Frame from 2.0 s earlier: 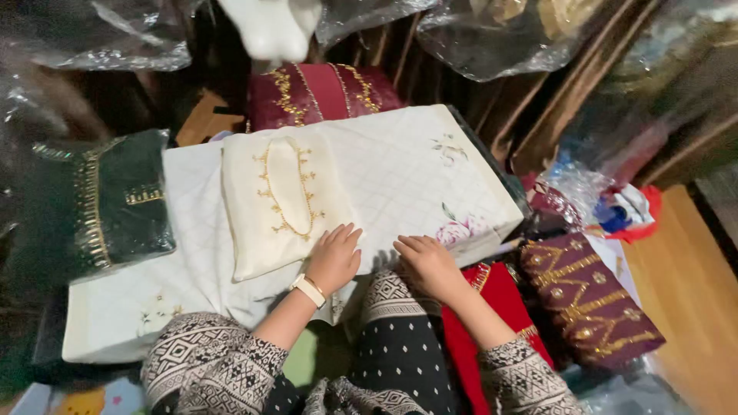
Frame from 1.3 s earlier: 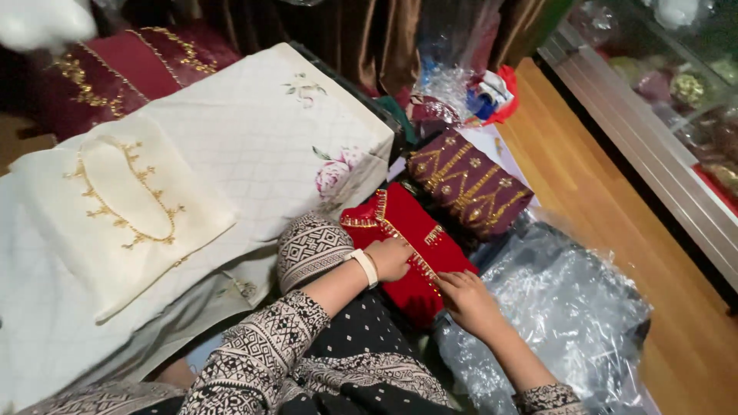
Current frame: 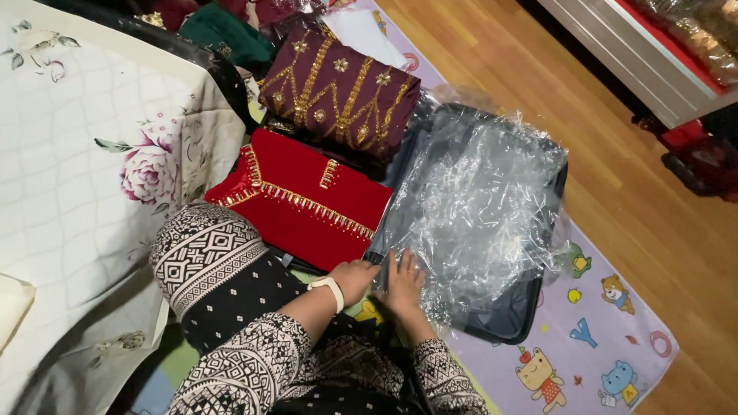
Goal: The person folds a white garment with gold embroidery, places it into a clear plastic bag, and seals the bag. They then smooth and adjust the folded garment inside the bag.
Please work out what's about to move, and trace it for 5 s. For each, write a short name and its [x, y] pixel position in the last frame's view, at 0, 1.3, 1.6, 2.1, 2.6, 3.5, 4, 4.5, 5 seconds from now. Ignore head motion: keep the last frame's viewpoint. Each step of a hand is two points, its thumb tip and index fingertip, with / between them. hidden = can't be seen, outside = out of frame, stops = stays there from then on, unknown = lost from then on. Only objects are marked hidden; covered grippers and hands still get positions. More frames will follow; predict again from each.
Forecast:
clear plastic bag: [479, 213] [483, 221] [479, 220] [481, 217] [475, 213] [452, 217] [431, 211] [435, 213] [448, 220]
left hand: [364, 283]/[379, 266] [361, 279]/[372, 268] [361, 277]/[372, 267] [382, 258]/[380, 242] [369, 245]/[362, 231] [364, 234]/[362, 222] [344, 233]/[346, 233] [350, 238]/[352, 231] [365, 252]/[356, 222]
right hand: [376, 296]/[392, 250] [398, 248]/[409, 236] [381, 241]/[393, 229] [422, 221]/[423, 220] [394, 234]/[390, 229] [349, 268]/[336, 262] [414, 241]/[411, 236] [434, 240]/[441, 225] [416, 241]/[412, 230]

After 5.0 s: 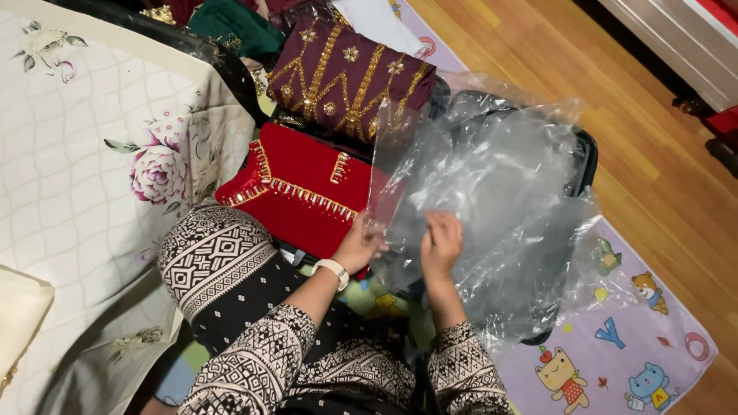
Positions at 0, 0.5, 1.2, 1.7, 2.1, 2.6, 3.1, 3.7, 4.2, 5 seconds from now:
clear plastic bag: [461, 202] [463, 203] [466, 199] [474, 201] [469, 204] [467, 212] [451, 211] [374, 212] [299, 236] outside
left hand: [376, 238]/[366, 208] [397, 232]/[391, 223] [393, 239]/[390, 230] [388, 203]/[393, 210] [382, 214]/[387, 217] [402, 220]/[406, 231] [392, 220]/[387, 237] [284, 178]/[289, 206] [177, 245]/[190, 245] outside
right hand: [428, 224]/[424, 214] [398, 249]/[391, 249] [447, 237]/[452, 211] [402, 225]/[397, 196] [395, 238]/[384, 221] [453, 194]/[457, 177] [431, 162]/[437, 153] [475, 146]/[464, 135] [383, 168]/[382, 116] outside

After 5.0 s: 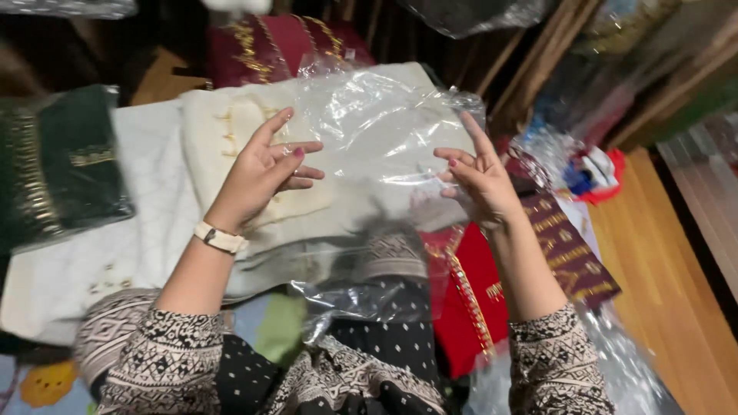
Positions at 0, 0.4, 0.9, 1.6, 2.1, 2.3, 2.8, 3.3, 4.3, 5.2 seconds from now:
clear plastic bag: [375, 190] [286, 185] [286, 194] [299, 186] [300, 189] [296, 194] [288, 176] [275, 145] [268, 132] [252, 114]
left hand: [298, 153]/[285, 110] [227, 183]/[197, 142] [224, 182]/[204, 165] [238, 185]/[213, 162] [245, 178]/[226, 162] [233, 174]/[208, 153] [219, 136]/[232, 84] [204, 126]/[182, 58] [342, 116]/[333, 99] [268, 155]/[272, 148]
right hand: [453, 162]/[467, 116] [353, 131]/[371, 98] [337, 143]/[356, 134] [353, 152]/[369, 129] [347, 162]/[359, 133] [339, 171]/[348, 135] [358, 110]/[358, 111] [353, 121]/[363, 78] [325, 138]/[355, 121] [286, 155]/[289, 156]

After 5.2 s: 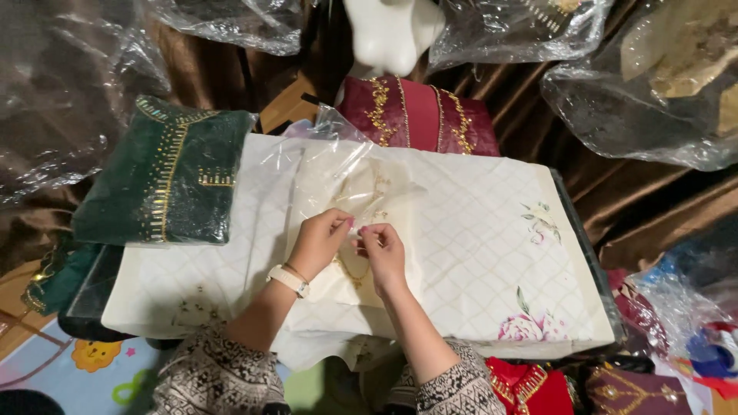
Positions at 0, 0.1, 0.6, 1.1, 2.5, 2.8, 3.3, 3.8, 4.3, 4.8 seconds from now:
clear plastic bag: [344, 184] [341, 184] [327, 181] [330, 186] [358, 196] [357, 197] [359, 200] [359, 199] [359, 209] [362, 207]
left hand: [347, 228]/[352, 221] [345, 225]/[348, 219] [345, 239]/[357, 230] [336, 221]/[341, 218] [357, 235]/[357, 234] [357, 233]/[356, 233] [347, 219]/[346, 212] [359, 230]/[368, 226] [389, 279]/[399, 280] [389, 328]/[405, 323]
right hand: [363, 231]/[364, 230] [364, 231]/[364, 231] [347, 233]/[356, 224] [364, 231]/[362, 233] [360, 244]/[362, 241] [366, 241]/[365, 245] [379, 248]/[386, 241] [376, 252]/[373, 228] [349, 245]/[377, 203] [331, 251]/[370, 196]

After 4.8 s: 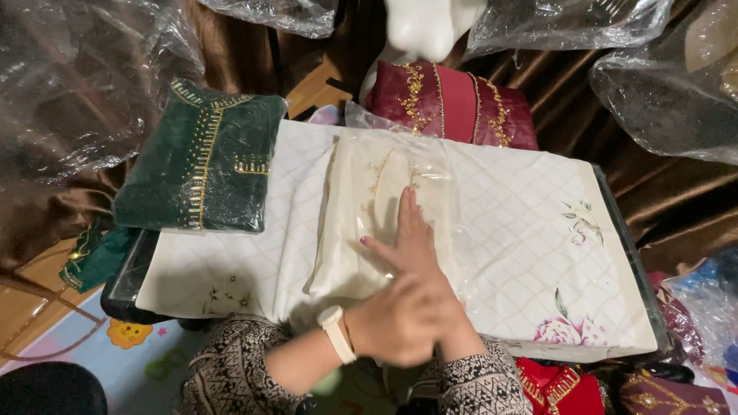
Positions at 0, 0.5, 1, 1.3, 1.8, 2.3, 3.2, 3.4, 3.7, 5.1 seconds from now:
clear plastic bag: [400, 202] [398, 198] [396, 197] [393, 194] [383, 193] [382, 198] [362, 191] [319, 181] [307, 175] [321, 186]
left hand: [427, 332]/[445, 329] [389, 306]/[399, 274] [385, 243]/[378, 197] [376, 261]/[385, 213] [386, 225]/[381, 182] [403, 245]/[403, 228] [353, 206]/[335, 172] [334, 198]/[298, 161] [333, 202]/[302, 171] [342, 223]/[328, 198]
right hand: [363, 244]/[405, 189] [389, 221]/[440, 189] [391, 240]/[426, 202] [386, 250]/[421, 203] [389, 255]/[399, 219] [374, 255]/[383, 223] [363, 284]/[349, 267] [421, 258]/[412, 252] [449, 232]/[461, 221] [412, 215]/[434, 211]

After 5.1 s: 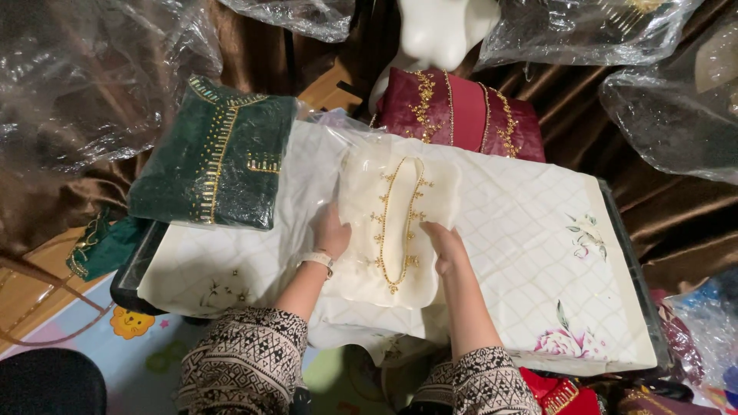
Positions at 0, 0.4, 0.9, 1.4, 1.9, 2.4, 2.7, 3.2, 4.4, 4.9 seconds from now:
white garment with gold embroidery: [394, 227] [393, 226] [391, 224] [396, 224] [398, 219] [398, 219] [398, 220] [394, 220] [438, 230] [495, 239]
clear plastic bag: [329, 187] [334, 192] [346, 198] [368, 196] [356, 192] [361, 205] [352, 202] [334, 197] [348, 186] [373, 206]
left hand: [348, 224]/[335, 199] [367, 218]/[344, 212] [369, 216]/[357, 207] [391, 225]/[385, 218] [379, 203]/[402, 218] [382, 225]/[398, 242] [368, 222]/[388, 233] [356, 210]/[372, 217] [376, 191]/[377, 193] [413, 231]/[401, 200]
right hand: [418, 219]/[440, 216] [423, 224]/[444, 210] [401, 232]/[421, 202] [390, 222]/[413, 201] [399, 196]/[415, 198] [400, 216]/[420, 201] [384, 211]/[413, 201] [394, 222]/[409, 205] [438, 223]/[445, 211] [495, 230]/[505, 215]

